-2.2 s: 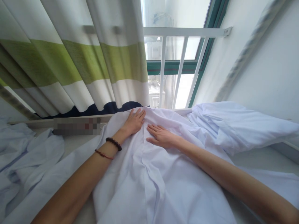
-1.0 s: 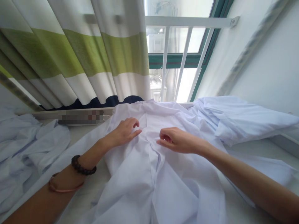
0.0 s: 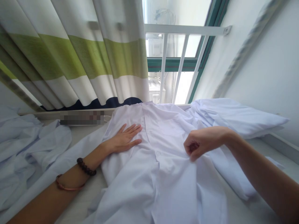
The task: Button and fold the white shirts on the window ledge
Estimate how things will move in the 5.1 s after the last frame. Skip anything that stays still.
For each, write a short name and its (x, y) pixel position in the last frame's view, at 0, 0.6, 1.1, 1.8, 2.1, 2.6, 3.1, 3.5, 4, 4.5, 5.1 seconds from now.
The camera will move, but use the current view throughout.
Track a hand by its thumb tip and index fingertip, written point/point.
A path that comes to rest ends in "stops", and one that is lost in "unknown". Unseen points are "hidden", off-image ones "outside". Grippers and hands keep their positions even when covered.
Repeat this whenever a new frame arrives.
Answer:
white button-up shirt: (155, 159) (153, 160) (154, 160) (155, 159) (155, 159) (155, 159) (154, 157) (151, 146) (153, 152) (153, 154) (153, 156)
left hand: (141, 141)/(143, 129) (135, 144)/(139, 130) (145, 143)/(146, 146) (150, 140)/(148, 143) (153, 141)/(152, 140) (145, 138)/(151, 127) (143, 134)/(144, 128) (144, 133)/(143, 123) (149, 158)/(152, 139) (149, 153)/(151, 156) (144, 157)/(144, 149)
right hand: (191, 160)/(193, 160) (172, 137)/(170, 128) (156, 158)/(157, 160) (159, 164)/(166, 170) (159, 162)/(168, 170) (159, 184)/(169, 187) (160, 141)/(161, 135) (158, 131)/(159, 122) (161, 167)/(159, 154) (164, 184)/(163, 182) (161, 202)/(175, 197)

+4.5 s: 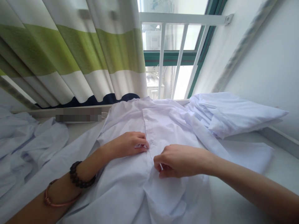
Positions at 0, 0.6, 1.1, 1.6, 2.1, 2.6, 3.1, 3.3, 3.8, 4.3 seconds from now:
white button-up shirt: (150, 149) (151, 151) (151, 152) (153, 154) (152, 155) (150, 148) (148, 140) (148, 138) (148, 138) (150, 133)
left hand: (147, 148)/(149, 151) (142, 153)/(142, 145) (144, 151)/(144, 152) (149, 148)/(148, 150) (148, 146)/(149, 148) (143, 130)/(142, 123) (143, 122)/(140, 115) (142, 119)/(139, 113) (143, 140)/(142, 137) (145, 136)/(145, 126)
right hand: (162, 178)/(161, 176) (159, 196)/(173, 190) outside/(167, 215) outside/(164, 221) outside/(163, 222) (155, 131)/(156, 128) (155, 121)/(158, 113) (155, 118)/(157, 112) (158, 124)/(158, 111) (163, 134)/(162, 125)

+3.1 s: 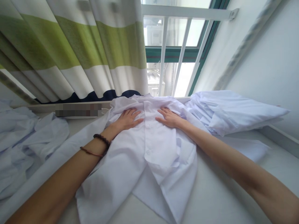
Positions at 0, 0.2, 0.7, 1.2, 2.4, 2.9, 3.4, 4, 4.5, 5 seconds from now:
white button-up shirt: (148, 137) (148, 134) (148, 135) (150, 130) (153, 132) (154, 132) (155, 131) (152, 134) stops
left hand: (143, 119)/(141, 112) (142, 115)/(139, 110) (144, 136)/(142, 133) (145, 132)/(145, 122) (144, 149)/(153, 147) (152, 163)/(154, 164) (147, 147)/(148, 143) (146, 168)/(135, 157) (138, 169)/(135, 165) (151, 139)/(141, 146)
right hand: (155, 118)/(158, 110) (155, 115)/(157, 109) (158, 121)/(158, 107) (163, 131)/(162, 122) (182, 163)/(189, 161) (189, 156)/(192, 156) (185, 160)/(193, 152) (174, 166)/(175, 154) (172, 169)/(172, 171) (185, 147)/(179, 149)

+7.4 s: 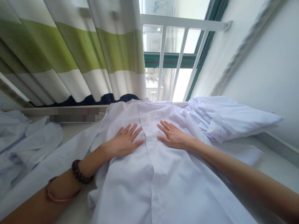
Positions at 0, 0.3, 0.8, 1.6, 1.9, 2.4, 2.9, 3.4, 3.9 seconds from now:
white button-up shirt: (152, 159) (151, 163) (150, 160) (147, 158) (142, 159) (138, 161) (149, 159) (153, 160) (154, 167)
left hand: (143, 141)/(141, 129) (145, 125)/(143, 121) (145, 131)/(143, 123) (152, 127)/(151, 122) (149, 136)/(150, 125) (148, 145)/(152, 130) (156, 126)/(162, 128) (159, 131)/(158, 125) unknown
right hand: (158, 139)/(158, 126) (158, 132)/(159, 129) (164, 125)/(163, 117) (189, 110)/(191, 115) (189, 143)/(190, 130) (198, 113)/(191, 108) (164, 104)/(159, 101) (191, 148)/(190, 138) (133, 154)/(139, 162)

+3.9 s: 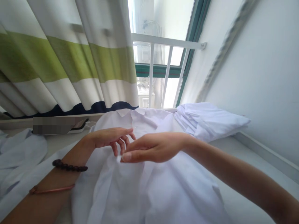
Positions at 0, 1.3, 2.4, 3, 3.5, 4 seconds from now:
white button-up shirt: (145, 171) (147, 169) (147, 167) (146, 167) (145, 167) (147, 165)
right hand: (125, 160)/(131, 168) (182, 133)/(178, 126) (178, 136)/(170, 133) (191, 138)/(183, 135) (181, 129)/(171, 127) (166, 116)/(164, 114)

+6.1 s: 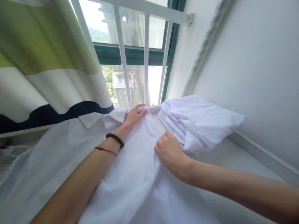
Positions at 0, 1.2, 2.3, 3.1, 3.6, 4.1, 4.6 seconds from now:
white button-up shirt: (114, 174) (116, 223) outside outside (123, 222) outside outside
left hand: (147, 111)/(146, 105) outside/(70, 194) outside outside (77, 189)/(87, 157) (69, 211)/(86, 183) (91, 187)/(96, 168)

